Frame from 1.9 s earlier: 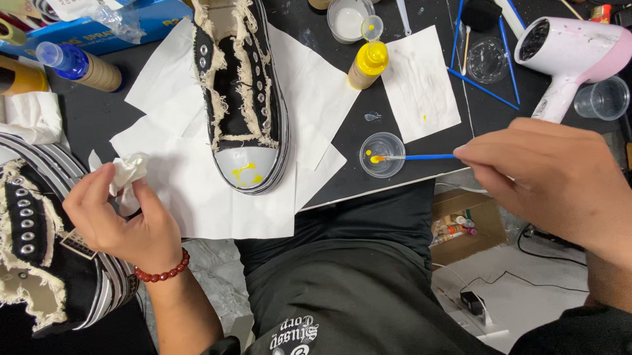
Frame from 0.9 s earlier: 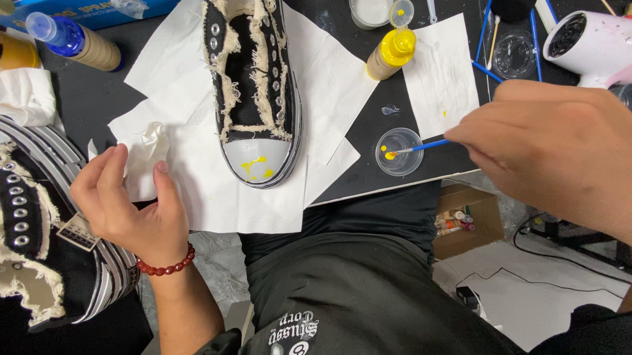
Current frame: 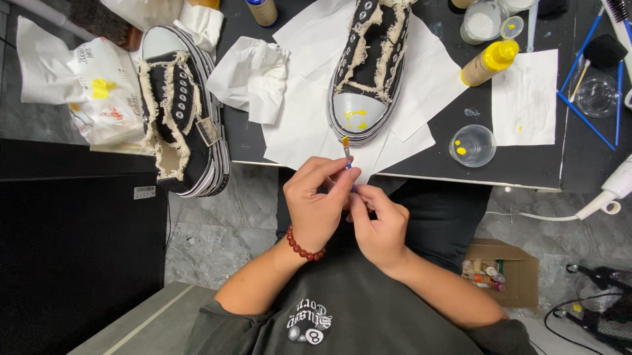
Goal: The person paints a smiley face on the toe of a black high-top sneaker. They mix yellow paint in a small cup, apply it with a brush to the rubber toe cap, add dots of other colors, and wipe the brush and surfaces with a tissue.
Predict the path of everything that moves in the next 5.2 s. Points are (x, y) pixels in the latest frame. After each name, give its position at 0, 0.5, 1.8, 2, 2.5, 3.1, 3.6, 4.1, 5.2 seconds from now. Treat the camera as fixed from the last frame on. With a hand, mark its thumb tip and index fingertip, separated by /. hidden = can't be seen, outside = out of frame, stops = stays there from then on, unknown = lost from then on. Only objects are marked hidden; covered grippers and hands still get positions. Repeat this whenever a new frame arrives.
blue-handled flat paintbrush: (351, 174) (348, 175) (343, 175) (345, 174) (346, 167) (345, 175) (347, 172) (347, 168) (425, 189)
left hand: (352, 173)/(347, 159) (354, 173)/(348, 163) (344, 180)/(335, 160) (351, 173)/(345, 154) (362, 174)/(349, 155) (348, 165)/(345, 147) (351, 153)/(346, 130) (352, 149)/(348, 128) (253, 100)/(245, 93)
right hand: (353, 197)/(351, 190) (349, 189)/(351, 188) (338, 193)/(333, 206) (343, 188)/(335, 198) (343, 174)/(332, 186) (342, 186)/(333, 201) (341, 181)/(330, 192) (342, 174)/(330, 185) (419, 200)/(405, 199)

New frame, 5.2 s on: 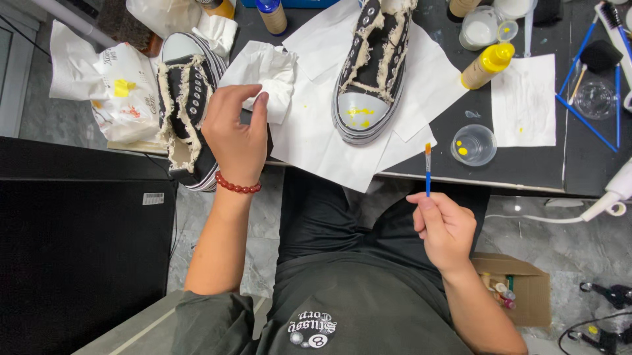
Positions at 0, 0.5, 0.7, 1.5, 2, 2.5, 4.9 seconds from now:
blue-handled flat paintbrush: (428, 187) (421, 175) (423, 176) (427, 162) (421, 167) (517, 144) hidden
left hand: (265, 96)/(258, 90) (273, 100)/(269, 76) (267, 102)/(269, 80) (280, 122)/(276, 112) (284, 128)/(276, 109) (366, 181)/(370, 163) (476, 165)/(483, 107)
right hand: (422, 199)/(408, 198) (420, 184)/(406, 185) (422, 186)/(407, 187) (434, 178)/(432, 163) (424, 180)/(426, 164) (527, 160)/(535, 149) unknown

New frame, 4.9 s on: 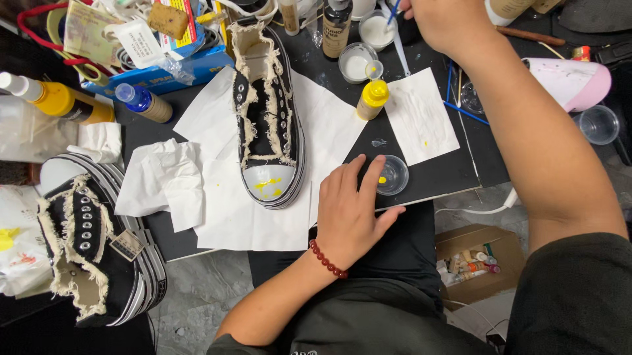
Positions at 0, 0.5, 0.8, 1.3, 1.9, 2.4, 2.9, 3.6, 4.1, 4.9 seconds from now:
blue-handled flat paintbrush: hidden (392, 11) (395, 6) (405, 2) (402, 5) (399, 0) (391, 7) outside outside outside
left hand: (394, 208)/(379, 160) (389, 175)/(377, 127) (396, 180)/(375, 133) (387, 186)/(380, 179) (378, 185)/(371, 190) (378, 187)/(372, 188) (382, 185)/(376, 181) (385, 184)/(371, 181) (385, 185)/(372, 177) (380, 182)/(372, 182)

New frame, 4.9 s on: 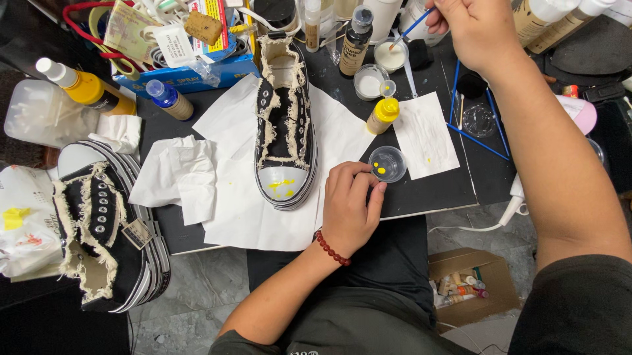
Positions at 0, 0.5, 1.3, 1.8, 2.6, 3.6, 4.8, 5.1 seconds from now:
blue-handled flat paintbrush: (425, 16) (421, 21) (428, 24) (428, 21) (488, 91) (480, 130) (460, 166) (470, 161)
left hand: (383, 186)/(376, 185) (382, 185)/(376, 184) (378, 185)/(374, 181) (382, 188)/(374, 176) (398, 194)/(393, 160) (435, 221)/(441, 180) (429, 214)/(432, 184) (429, 213)/(431, 184)
right hand: outside/(431, 11) (433, 2)/(423, 17) (453, 2)/(438, 17) outside/(434, 15) (499, 79)/(487, 87) (492, 129)/(479, 126) (468, 165)/(462, 165) (476, 161)/(470, 159)

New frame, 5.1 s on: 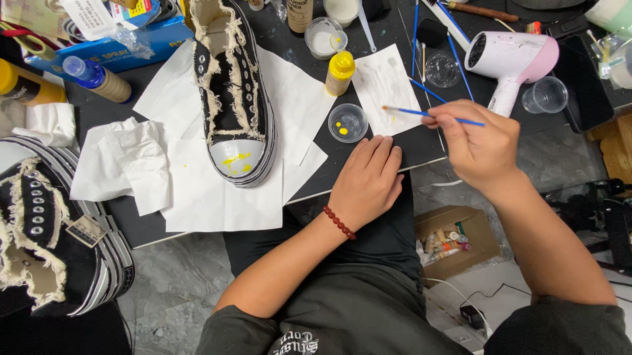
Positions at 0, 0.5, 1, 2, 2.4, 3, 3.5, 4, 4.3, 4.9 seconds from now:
blue-handled flat paintbrush: (433, 116) (427, 138) (421, 135) (427, 117) (452, 130) (360, 211) (351, 209) (425, 168) (467, 97) (458, 102)
blue paint bottle with flip cap: (102, 81) (102, 81) (102, 81) (102, 81) (66, 68) (322, 229) (315, 233) (309, 198) (312, 120) (323, 114)
left hand: (399, 177)/(397, 147) (398, 177)/(396, 149) (396, 178)/(396, 149) (73, 113)/outside (80, 74)/(29, 70) (324, 252)/(330, 225) (301, 227)/(329, 232) (336, 216)/(326, 184) (309, 122)/(316, 113) (325, 99)/(330, 91)
right hand: (439, 115)/(433, 113) (439, 140)/(430, 137) (430, 131)/(424, 130) (434, 140)/(435, 116) (451, 158)/(456, 135) (324, 249)/(353, 222) (322, 248)/(349, 222) (367, 222)/(414, 184) (410, 131)/(452, 107) (415, 132)/(449, 110)

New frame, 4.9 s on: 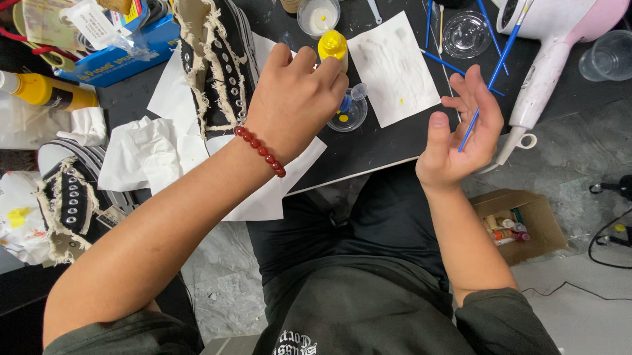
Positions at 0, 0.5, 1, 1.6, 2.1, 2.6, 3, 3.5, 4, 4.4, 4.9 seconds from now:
blue-handled flat paintbrush: (496, 71) (495, 75) (494, 77) (494, 78) (495, 79) (495, 78) (495, 79) (499, 71) (481, 78) (454, 42) (458, 44)
blue paint bottle with flip cap: (336, 97) (342, 101) (342, 102) (343, 102) (343, 101) (343, 101) (343, 101) (318, 88) (294, 57) (301, 79) (314, 93)
left hand: (324, 85)/(329, 75) (330, 86)/(328, 85) (330, 84)/(326, 85) (332, 84)/(329, 83) (331, 85)/(328, 84) (332, 84)/(330, 84) (331, 83)/(332, 82) (316, 94)/(318, 73) (309, 91)/(283, 41) (311, 110)/(287, 56) (323, 127)/(291, 62)
right hand: (438, 113)/(483, 82) (443, 112)/(484, 85) (443, 113)/(484, 85) (443, 113)/(484, 84) (446, 113)/(487, 85) (446, 113)/(486, 83) (446, 114)/(486, 84) (479, 118)/(490, 92) (520, 72)/(483, 72) (509, 20)/(467, 35) (514, 24)/(472, 33)

